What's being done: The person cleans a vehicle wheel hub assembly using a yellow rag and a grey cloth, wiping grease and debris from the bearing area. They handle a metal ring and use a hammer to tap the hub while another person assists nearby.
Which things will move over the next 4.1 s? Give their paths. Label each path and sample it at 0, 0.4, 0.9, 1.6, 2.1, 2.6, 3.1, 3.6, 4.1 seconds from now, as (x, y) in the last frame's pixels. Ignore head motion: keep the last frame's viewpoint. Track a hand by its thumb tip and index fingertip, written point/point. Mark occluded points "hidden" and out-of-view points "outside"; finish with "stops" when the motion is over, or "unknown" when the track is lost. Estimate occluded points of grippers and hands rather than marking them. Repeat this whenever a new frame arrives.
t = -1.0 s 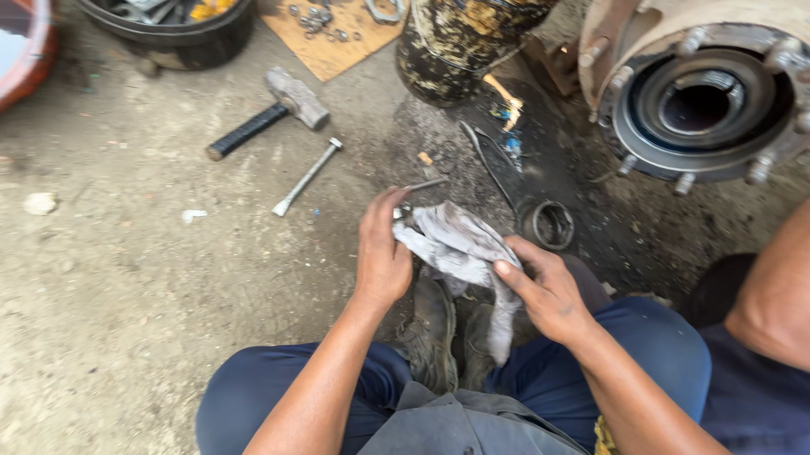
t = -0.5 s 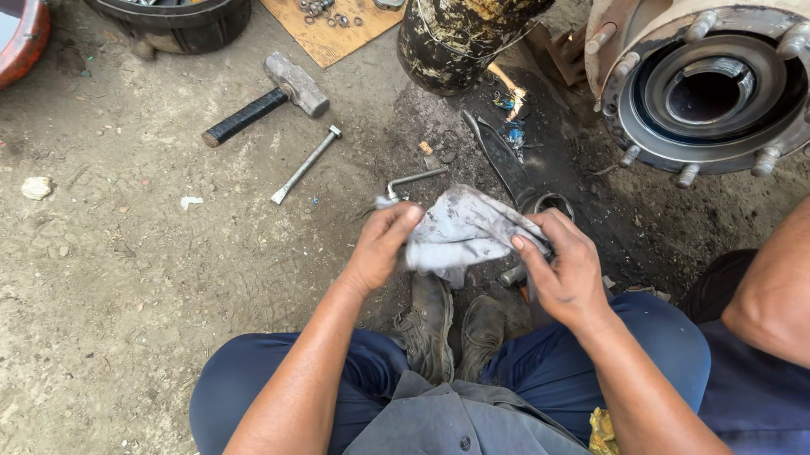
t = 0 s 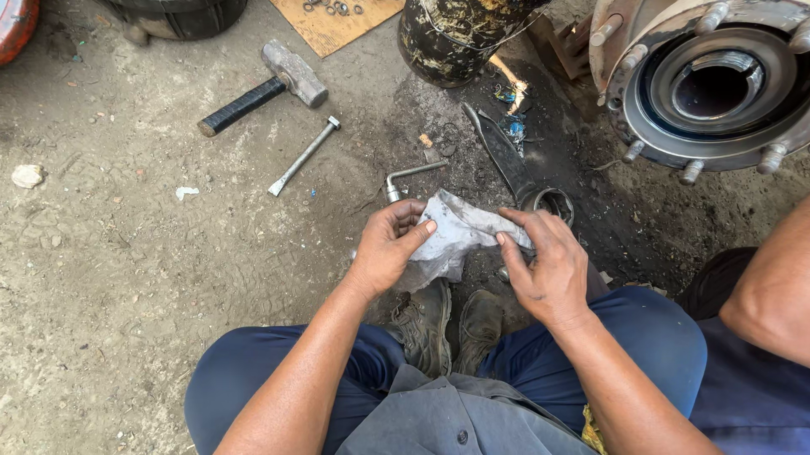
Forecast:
grey cloth: (456, 234) (443, 240) (443, 243) (434, 244) (413, 280) (427, 263) (446, 243) (432, 247) (408, 249)
left hand: (435, 226)/(435, 215) (430, 219)/(431, 215) (418, 210)/(409, 213) (421, 214)/(415, 216) (380, 245)/(381, 233) (386, 222)/(387, 211) (420, 230)/(419, 218) (410, 217)/(412, 215) (402, 212)/(392, 202)
right hand: (502, 234)/(506, 213) (487, 256)/(485, 238) (473, 259)/(469, 240) (468, 268)/(469, 245) (414, 299)/(390, 272) (441, 279)/(438, 230) (498, 255)/(478, 217) (504, 248)/(474, 205) (444, 290)/(425, 259)

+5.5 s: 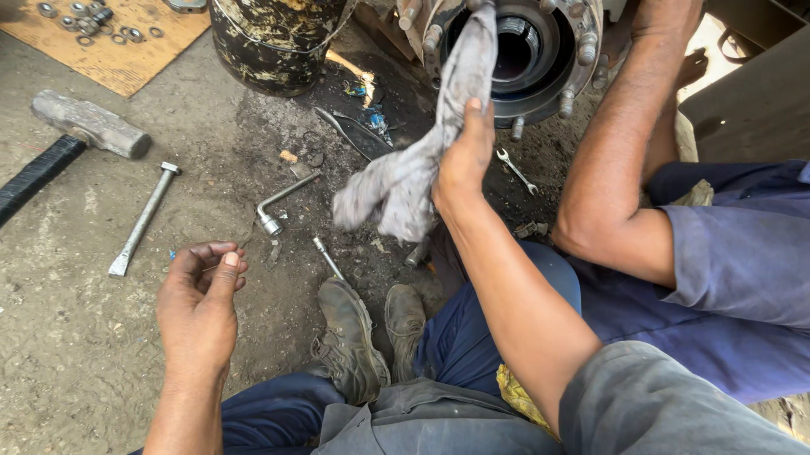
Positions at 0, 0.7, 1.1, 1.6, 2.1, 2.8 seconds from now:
grey cloth: (424, 158) (438, 208) (477, 203) (389, 184) (440, 174) (457, 161)
left hand: (233, 256)/(231, 250) (252, 259)/(245, 252) (252, 256)/(248, 248) (261, 256)/(257, 249) (260, 256)/(254, 249) (256, 260)/(250, 254)
right hand: (478, 102)/(480, 92) (470, 120)/(479, 98) (485, 139)/(491, 109) (470, 137)/(456, 135) (488, 133)/(475, 111) (515, 112)/(529, 96)

